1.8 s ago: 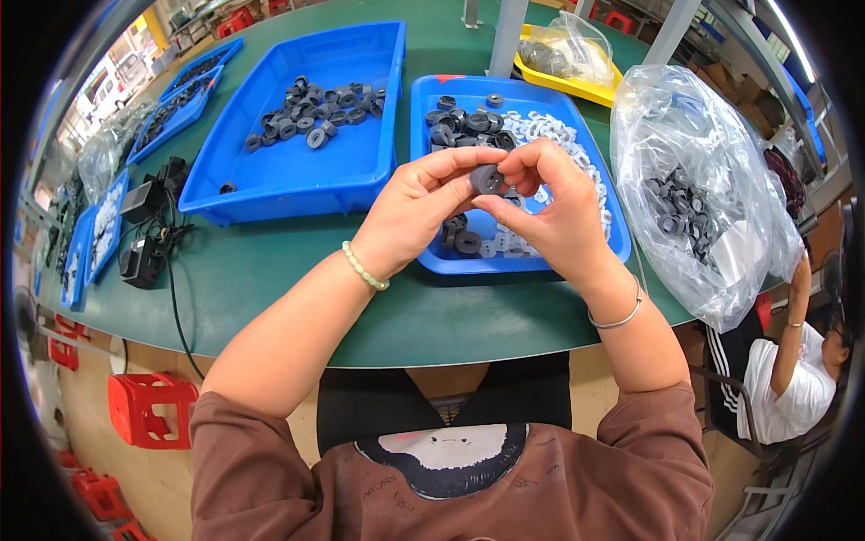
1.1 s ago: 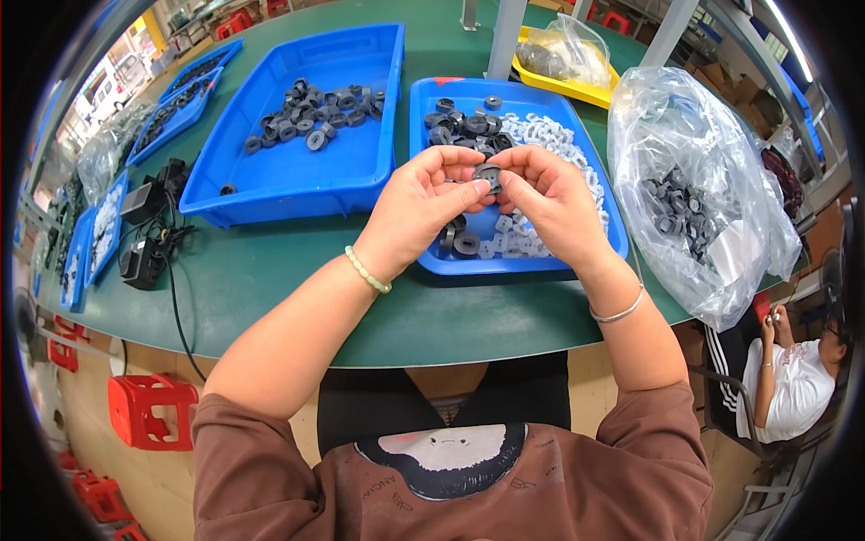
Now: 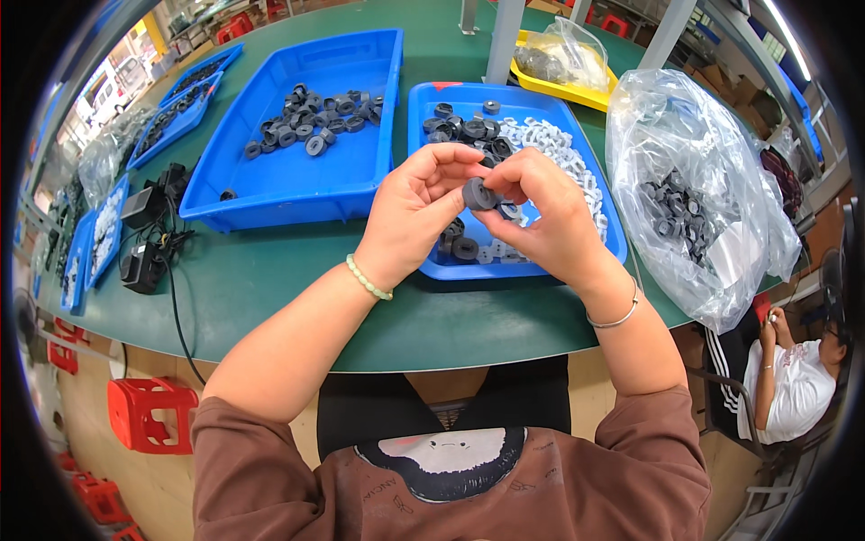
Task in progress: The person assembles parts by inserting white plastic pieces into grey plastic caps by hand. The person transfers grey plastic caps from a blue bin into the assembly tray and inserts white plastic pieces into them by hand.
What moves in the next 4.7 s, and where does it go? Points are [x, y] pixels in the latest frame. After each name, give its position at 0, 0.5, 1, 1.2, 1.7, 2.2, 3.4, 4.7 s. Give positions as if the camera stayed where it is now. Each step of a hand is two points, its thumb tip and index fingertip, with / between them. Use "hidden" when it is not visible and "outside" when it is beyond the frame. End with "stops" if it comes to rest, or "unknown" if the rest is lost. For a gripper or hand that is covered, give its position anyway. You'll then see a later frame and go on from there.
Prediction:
grey plastic cap: [454, 229] [455, 227] [456, 227] [463, 209] [471, 191] [472, 202] [475, 187] [481, 191]
white plastic piece: hidden hidden hidden [521, 218] [507, 186] [486, 191] [477, 185] hidden
left hand: [474, 188]/[478, 159] [457, 245]/[461, 214] [458, 236]/[461, 213] [457, 215]/[471, 196] [482, 210]/[488, 178] [481, 210]/[483, 192] [476, 207]/[478, 172] [483, 200]/[490, 184]
right hand: [487, 212]/[495, 184] [667, 155]/[679, 144] [524, 218]/[530, 193] [527, 223]/[530, 210] [510, 194]/[509, 182] [497, 198]/[492, 180] [484, 191]/[491, 186] [493, 201]/[502, 192]

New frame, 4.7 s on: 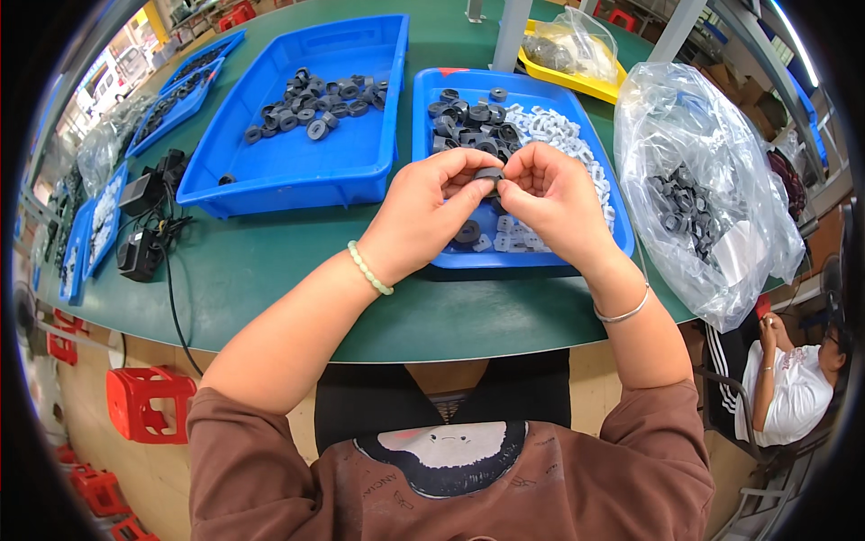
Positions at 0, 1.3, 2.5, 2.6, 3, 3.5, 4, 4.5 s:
grey plastic cap: [468, 231] [468, 231] [467, 231] [469, 235] [463, 230] [473, 191] [482, 180] [492, 175]
white plastic piece: hidden hidden hidden hidden [560, 201] [538, 163] [497, 178] [511, 158]
grey plastic cap: hidden hidden [446, 225] [449, 225] [450, 211] [452, 193] [449, 182] [459, 190]
left hand: [489, 187]/[496, 171] [479, 173]/[487, 156] [462, 239]/[460, 220] [463, 242]/[462, 226] [464, 240]/[461, 232] [484, 204]/[493, 187] [486, 196]/[493, 168] [499, 190]/[506, 168]
right hand: [500, 189]/[508, 180] [491, 186]/[503, 169] [698, 166]/[702, 149] [612, 167]/[610, 147] [553, 214]/[552, 198] [542, 176]/[548, 168] [507, 180]/[505, 173] [522, 159]/[517, 151]

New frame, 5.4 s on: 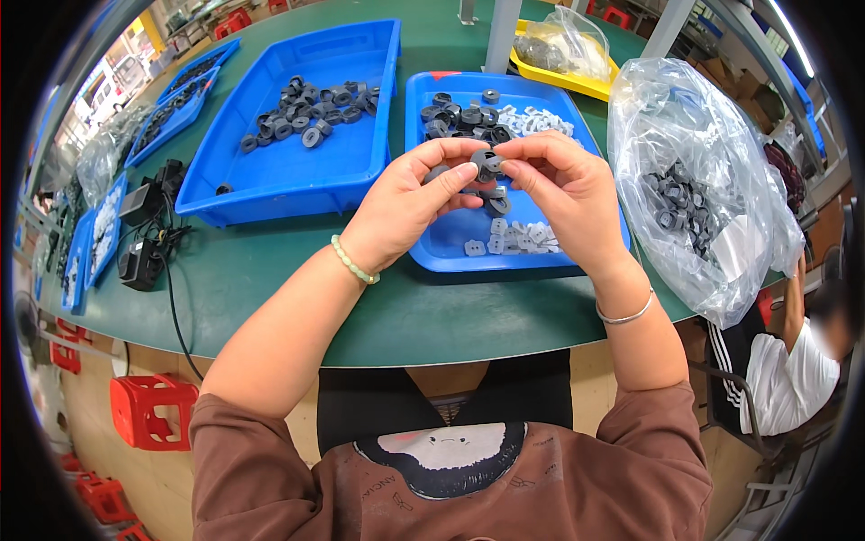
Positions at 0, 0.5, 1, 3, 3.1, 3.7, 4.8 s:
grey plastic cap: [487, 165] [482, 166] [482, 167] [483, 184] [483, 184] [480, 177] hidden
white plastic piece: [492, 164] [484, 166] [482, 167] [483, 185] [483, 185] hidden hidden
left hand: [473, 167]/[484, 148] [470, 168]/[489, 159] [470, 164]/[488, 157] [473, 175]/[482, 166] [473, 175]/[483, 167] [474, 188]/[484, 158] [461, 197]/[470, 171]
right hand: [507, 169]/[502, 153] [499, 171]/[500, 162] [497, 171]/[498, 163] [496, 183]/[491, 174] [495, 185]/[491, 176] [489, 193]/[496, 168] [620, 167]/[619, 149]

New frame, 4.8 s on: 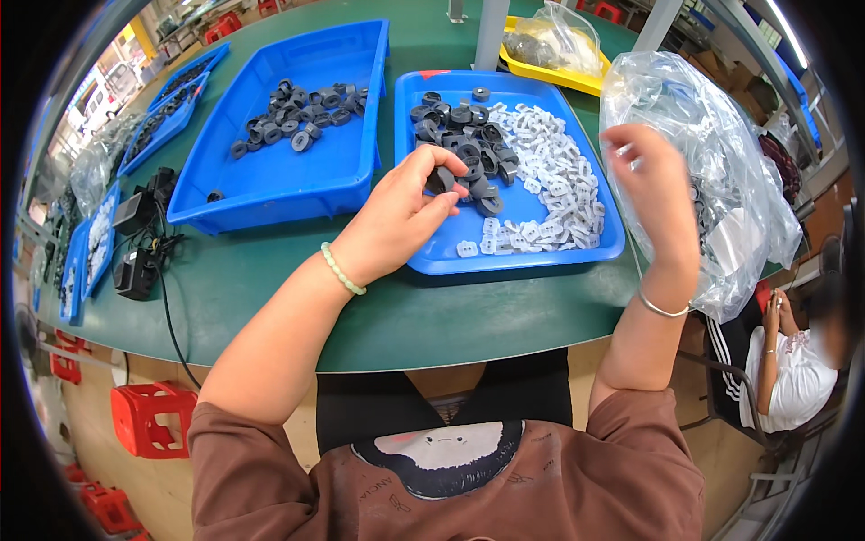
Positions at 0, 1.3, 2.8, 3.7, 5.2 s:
grey plastic cap: [439, 180] [470, 183] [464, 177] [479, 186] hidden
left hand: [453, 198]/[461, 171] [476, 204]/[475, 163] [469, 183]/[478, 161] [470, 195]/[475, 169] [462, 227]/[486, 197]
right hand: [615, 163]/[613, 144] [484, 178]/[486, 177] [484, 182]/[488, 172] [485, 183]/[486, 174] [619, 138]/[623, 118]

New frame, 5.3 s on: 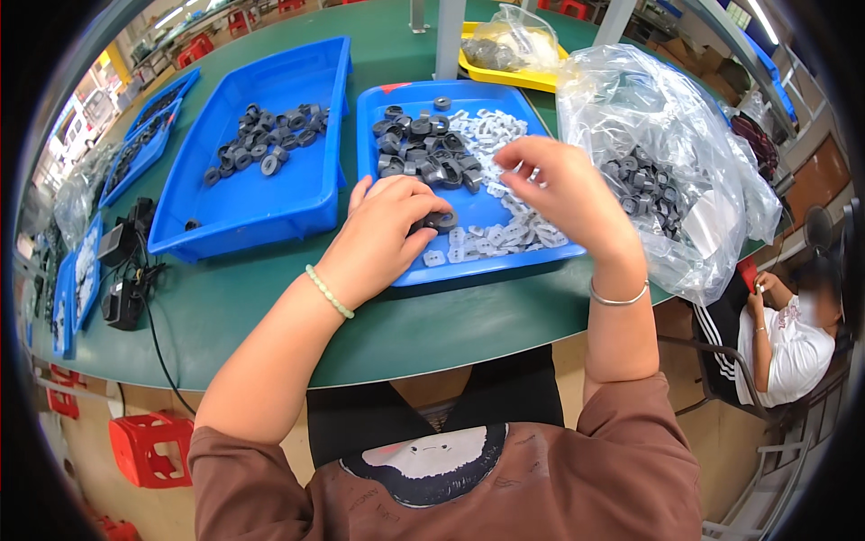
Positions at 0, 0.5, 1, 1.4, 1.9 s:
grey plastic cap: [441, 219] [450, 223] [433, 206] [429, 191] [428, 183]
white plastic piece: hidden hidden [469, 203] [451, 183] [447, 175]
left hand: [424, 237]/[442, 211] [438, 246]/[435, 213] [433, 231]/[433, 193] [431, 210]/[441, 176] [428, 208]/[439, 161]
right hand: [509, 179]/[503, 161] [484, 196]/[474, 181] [478, 218]/[475, 206] [462, 186]/[457, 180] [462, 175]/[451, 162]

